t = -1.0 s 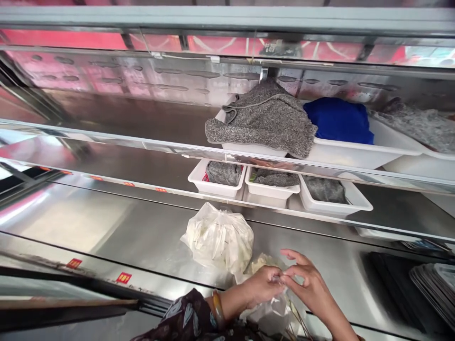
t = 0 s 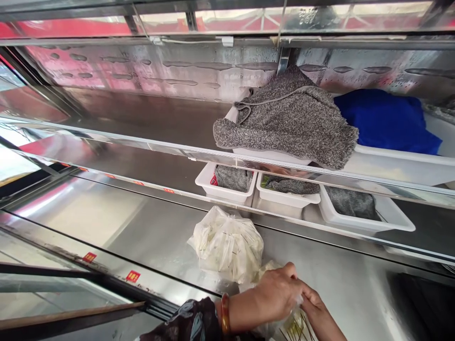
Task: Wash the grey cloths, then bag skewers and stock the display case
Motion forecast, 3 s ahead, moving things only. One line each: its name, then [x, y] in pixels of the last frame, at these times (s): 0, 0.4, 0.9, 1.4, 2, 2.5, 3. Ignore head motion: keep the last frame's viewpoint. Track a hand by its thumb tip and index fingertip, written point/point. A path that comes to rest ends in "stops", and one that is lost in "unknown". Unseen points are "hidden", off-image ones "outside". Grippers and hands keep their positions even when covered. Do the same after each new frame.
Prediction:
clear bag of vegetable skewers: [286, 308] [290, 323] [295, 316] [293, 319] [287, 333] [294, 316] [285, 302]
empty thin plastic bag: [272, 325] [271, 322] [266, 311] [260, 320] [265, 321] [262, 311] [260, 309]
right hand: [292, 289]/[282, 288] [293, 306]/[284, 291] [301, 283]/[289, 296] [297, 295]/[290, 306] [298, 311]/[290, 301] [297, 298]/[291, 292] [305, 315]/[303, 323]

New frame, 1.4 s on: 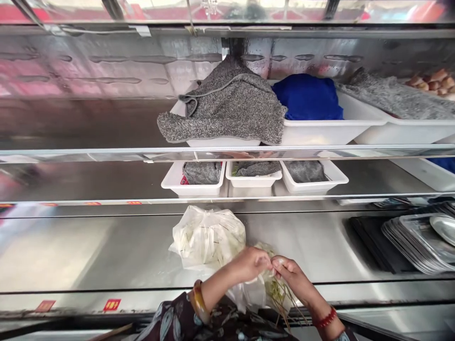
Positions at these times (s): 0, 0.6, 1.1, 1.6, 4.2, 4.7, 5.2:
clear bag of vegetable skewers: [274, 281] [271, 297] [275, 279] [268, 271] stops
empty thin plastic bag: [247, 294] [254, 294] [249, 287] [248, 285] [248, 295] [248, 290] [257, 294]
left hand: [268, 263]/[273, 268] [272, 264]/[278, 264] [269, 261]/[271, 264] [249, 266]/[254, 268] [274, 267]/[277, 272] [276, 259]/[280, 261] [279, 269]/[285, 265]
right hand: [274, 260]/[271, 273] [277, 274]/[271, 269] [275, 264]/[271, 261] [284, 275]/[284, 282] [283, 262]/[279, 264] [281, 260]/[278, 260] [291, 261]/[288, 262]

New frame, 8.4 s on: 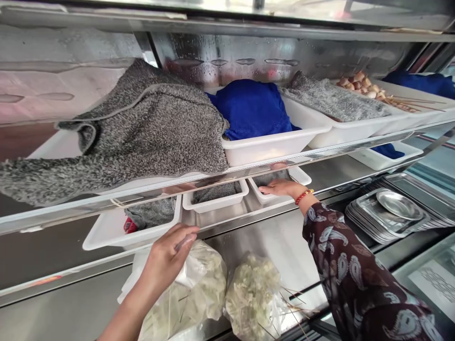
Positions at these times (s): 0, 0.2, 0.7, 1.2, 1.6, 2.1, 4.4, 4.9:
empty thin plastic bag: [146, 275] [149, 292] [162, 309] [157, 316] [151, 323] outside [84, 290] [87, 285]
small dark grey cloth: [272, 178] [271, 179] [272, 180] [275, 180] [278, 181] [271, 181] [267, 188] [267, 188]
left hand: [194, 236]/[199, 231] [182, 258]/[185, 249] [174, 270]/[176, 262] [164, 276]/[165, 270] [160, 281]/[162, 275] [154, 294]/[158, 286] [153, 233]/[153, 221] [157, 218]/[152, 215]

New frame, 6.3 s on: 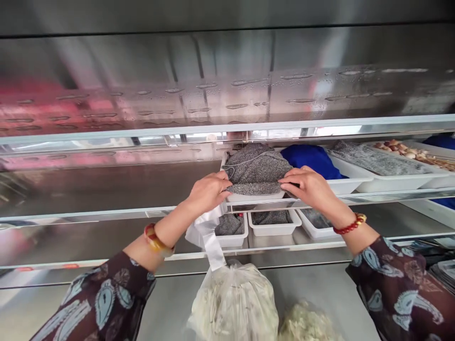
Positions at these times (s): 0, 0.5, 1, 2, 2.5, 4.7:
empty thin plastic bag: [206, 233] [215, 224] [212, 208] [199, 228] [220, 218] [246, 186]
large speckled grey cloth: [256, 170] [257, 160] [256, 158] [255, 173] [253, 165] [253, 165]
light grey fluffy cloth: [373, 158] [373, 158] [373, 158] [373, 158] [373, 158] [366, 150]
left hand: [230, 193]/[230, 193] [227, 160]/[226, 168] [226, 155]/[223, 165] [220, 171]/[219, 176] [242, 175]/[239, 176] [308, 158]/[302, 165]
right hand: [282, 184]/[279, 185] [282, 153]/[283, 158] [288, 156]/[280, 155] [257, 172]/[259, 157] [316, 163]/[312, 160] [378, 162]/[383, 166]

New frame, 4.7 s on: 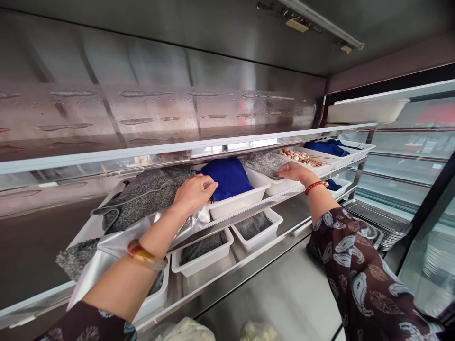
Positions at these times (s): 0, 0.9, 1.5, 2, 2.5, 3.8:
empty thin plastic bag: [135, 242] [133, 241] [132, 258] hidden hidden hidden
light grey fluffy cloth: [269, 165] [267, 161] [281, 168] stops
black-framed glass door: [430, 246] [430, 246] [430, 246] [430, 246] [408, 281] hidden
left hand: [217, 184]/[215, 190] [216, 184]/[213, 189] [223, 190]/[218, 186] outside unknown
right hand: [278, 173]/[282, 176] [278, 156]/[280, 162] [255, 205]/[253, 196] outside outside unknown

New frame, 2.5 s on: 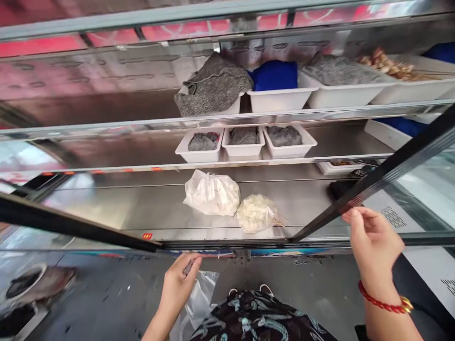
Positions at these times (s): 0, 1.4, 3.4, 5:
clear bag of vegetable skewers: [257, 214] [257, 214] [258, 197] [265, 203]
empty thin plastic bag: [197, 301] hidden [255, 224] [250, 231]
black-framed glass door: [391, 189] hidden [367, 212] [367, 212]

